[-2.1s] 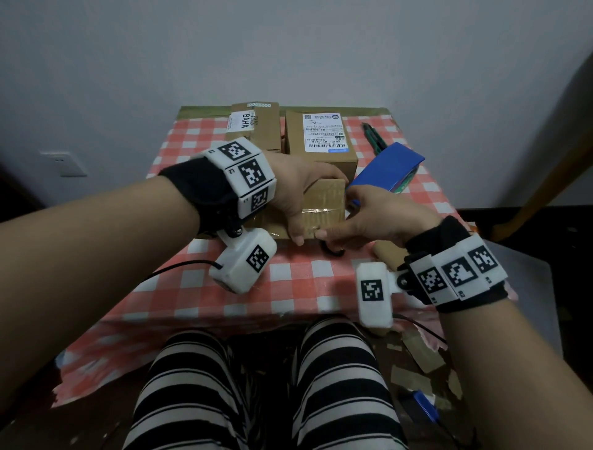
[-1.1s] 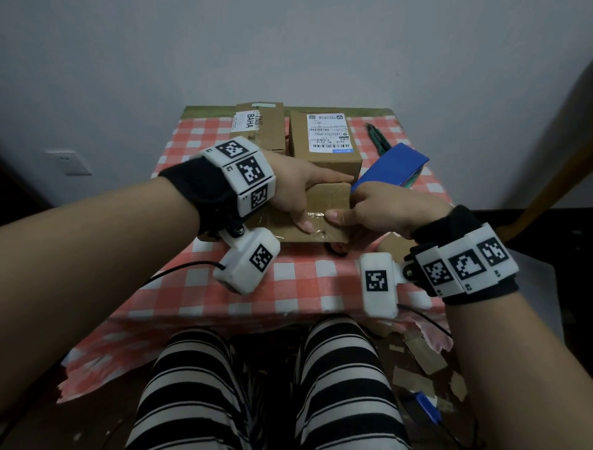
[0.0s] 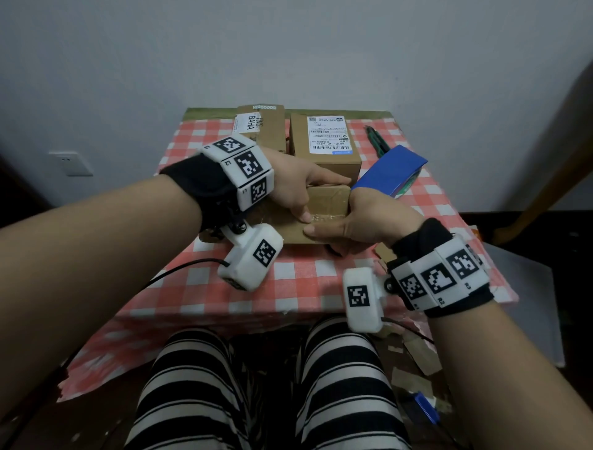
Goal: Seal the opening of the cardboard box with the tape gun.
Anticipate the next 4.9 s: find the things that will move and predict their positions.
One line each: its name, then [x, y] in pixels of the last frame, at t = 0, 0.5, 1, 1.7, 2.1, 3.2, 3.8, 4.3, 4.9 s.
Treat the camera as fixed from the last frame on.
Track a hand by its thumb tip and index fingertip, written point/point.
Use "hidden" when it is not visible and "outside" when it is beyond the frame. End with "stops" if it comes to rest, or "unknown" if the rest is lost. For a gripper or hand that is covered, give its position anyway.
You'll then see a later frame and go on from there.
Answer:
long taped cardboard box with shipping label: [294, 219] [293, 219] [291, 226] [273, 234] [267, 223] [289, 203] [281, 191] [301, 199] [303, 213]
left hand: [306, 222]/[344, 178] [307, 221]/[344, 177] [301, 221]/[346, 182] [232, 208]/[220, 192] [246, 140]/[228, 154] [251, 131]/[254, 133] [253, 131]/[249, 115] [283, 159]/[290, 138] [287, 174]/[301, 149]
right hand: [303, 230]/[323, 229] [319, 237]/[331, 231] [356, 233]/[338, 229] [319, 222]/[330, 210] [322, 174]/[332, 189] [326, 207]/[330, 216] [313, 213]/[304, 188] [323, 210]/[312, 162] [364, 215]/[321, 155]

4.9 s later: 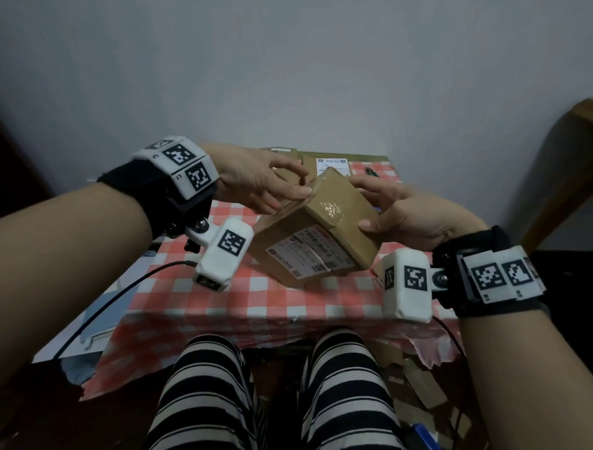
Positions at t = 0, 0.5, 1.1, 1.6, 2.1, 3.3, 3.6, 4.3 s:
long taped cardboard box with shipping label: [315, 229] [312, 225] [310, 226] [323, 223] [317, 225] [321, 213] [326, 206] [315, 248]
left hand: [305, 198]/[314, 182] [315, 201]/[306, 188] [310, 200]/[311, 192] [257, 221]/[278, 210] [276, 223]/[273, 217] [275, 208]/[277, 210] [284, 235]/[289, 228] [295, 243]/[290, 243]
right hand: [361, 231]/[329, 186] [346, 191]/[337, 177] [349, 231]/[345, 180] [375, 243]/[359, 190] [376, 246]/[353, 192] [353, 201]/[364, 186] [340, 199]/[354, 174] [324, 233]/[314, 204]

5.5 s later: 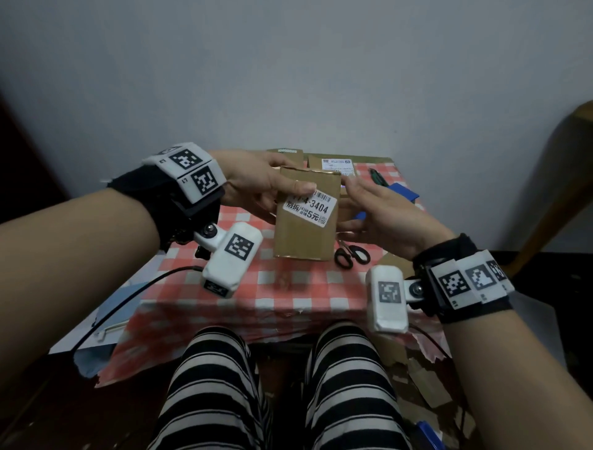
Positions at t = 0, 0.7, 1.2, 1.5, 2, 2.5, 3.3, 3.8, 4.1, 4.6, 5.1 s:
long taped cardboard box with shipping label: [308, 214] [310, 245] [306, 238] [307, 237] [305, 224] [308, 223] [310, 224] [312, 230] stops
left hand: [313, 194]/[313, 184] [291, 177]/[290, 179] [302, 163]/[292, 178] [304, 179]/[302, 186] [307, 164]/[297, 176] [316, 163]/[305, 176] [317, 167]/[305, 176] [322, 173]/[313, 181] stops
right hand: [341, 178]/[325, 182] [337, 195]/[325, 179] [326, 220]/[322, 188] [322, 212]/[321, 178] [320, 189]/[318, 179] [315, 191]/[318, 174] [315, 190]/[324, 171] [312, 188]/[322, 168] [313, 188]/[323, 168] [300, 198]/[321, 169] [318, 197]/[325, 169]

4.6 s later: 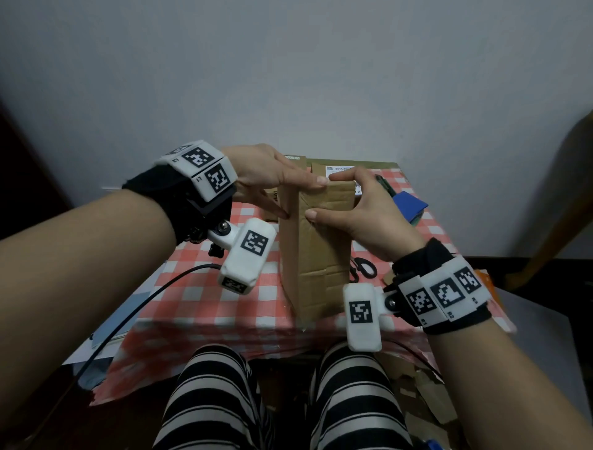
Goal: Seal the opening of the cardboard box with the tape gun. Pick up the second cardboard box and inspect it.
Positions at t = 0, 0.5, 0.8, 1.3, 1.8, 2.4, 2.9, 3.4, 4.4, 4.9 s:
long taped cardboard box with shipping label: [317, 251] [318, 250] [321, 250] [300, 245] [272, 231] [266, 170] [222, 142] [230, 174] [223, 162] [223, 162]
small cardboard box with BAHA label: [296, 162] [296, 162] [296, 162] [296, 162] [296, 162] [296, 162] [296, 162] [296, 162] [287, 181] [283, 184]
left hand: [326, 185]/[318, 192] [325, 188]/[316, 194] [326, 185]/[317, 191] [287, 179]/[278, 182] [260, 163]/[236, 187] [259, 168]/[237, 181] [236, 154]/[199, 146] [248, 174]/[221, 159] [285, 200]/[286, 196] [281, 212]/[280, 211]
right hand: [302, 213]/[325, 180] [322, 211]/[329, 180] [320, 207]/[331, 178] [314, 257]/[312, 233] [320, 214]/[318, 224] [318, 190]/[316, 204] [308, 183]/[306, 181] [321, 190]/[319, 184] [318, 197]/[314, 183] [307, 204]/[305, 196]

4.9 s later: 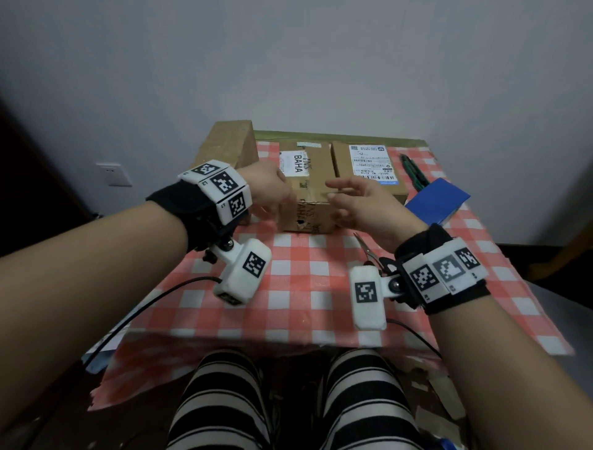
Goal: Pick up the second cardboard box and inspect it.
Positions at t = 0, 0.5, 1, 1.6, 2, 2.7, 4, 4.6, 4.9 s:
small cardboard box with BAHA label: [307, 186] [306, 206] [322, 253] hidden [374, 408] hidden [355, 412] hidden hidden
left hand: [295, 205]/[293, 204] [288, 227]/[292, 212] [277, 205]/[287, 187] [325, 211]/[297, 219] [335, 204]/[294, 225] [368, 206]/[289, 230] [319, 199]/[290, 224] [353, 204]/[297, 227] [337, 222]/[296, 225]
right hand: [327, 196]/[324, 186] [330, 224]/[340, 199] [331, 205]/[337, 179] [354, 193]/[347, 177] [353, 190]/[343, 177] [345, 192]/[341, 178] [331, 211]/[350, 184] [339, 199]/[350, 184] [346, 191]/[350, 184]

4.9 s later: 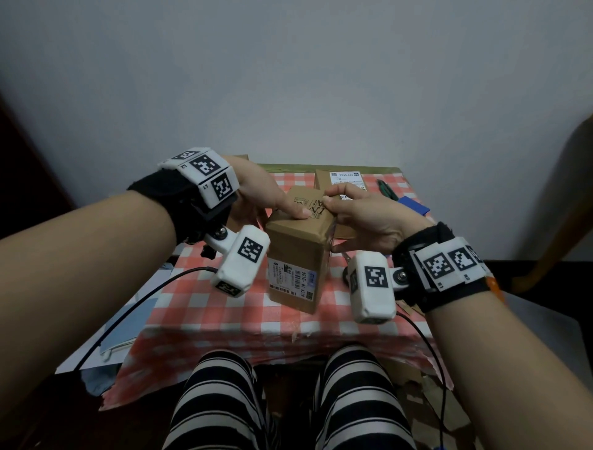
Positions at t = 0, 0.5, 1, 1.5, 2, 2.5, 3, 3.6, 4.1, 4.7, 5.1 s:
left hand: [311, 223]/[283, 231] [307, 207]/[280, 230] [300, 208]/[284, 226] [298, 207]/[296, 203] [312, 210]/[303, 213] [317, 210]/[311, 212] [317, 213]/[312, 210] [305, 214]/[304, 215] stops
right hand: [320, 203]/[322, 197] [312, 207]/[321, 197] [311, 212]/[321, 196] [314, 209]/[323, 194] [315, 209]/[324, 194] [321, 209]/[329, 193] [319, 207]/[326, 193] [317, 208]/[326, 193] stops

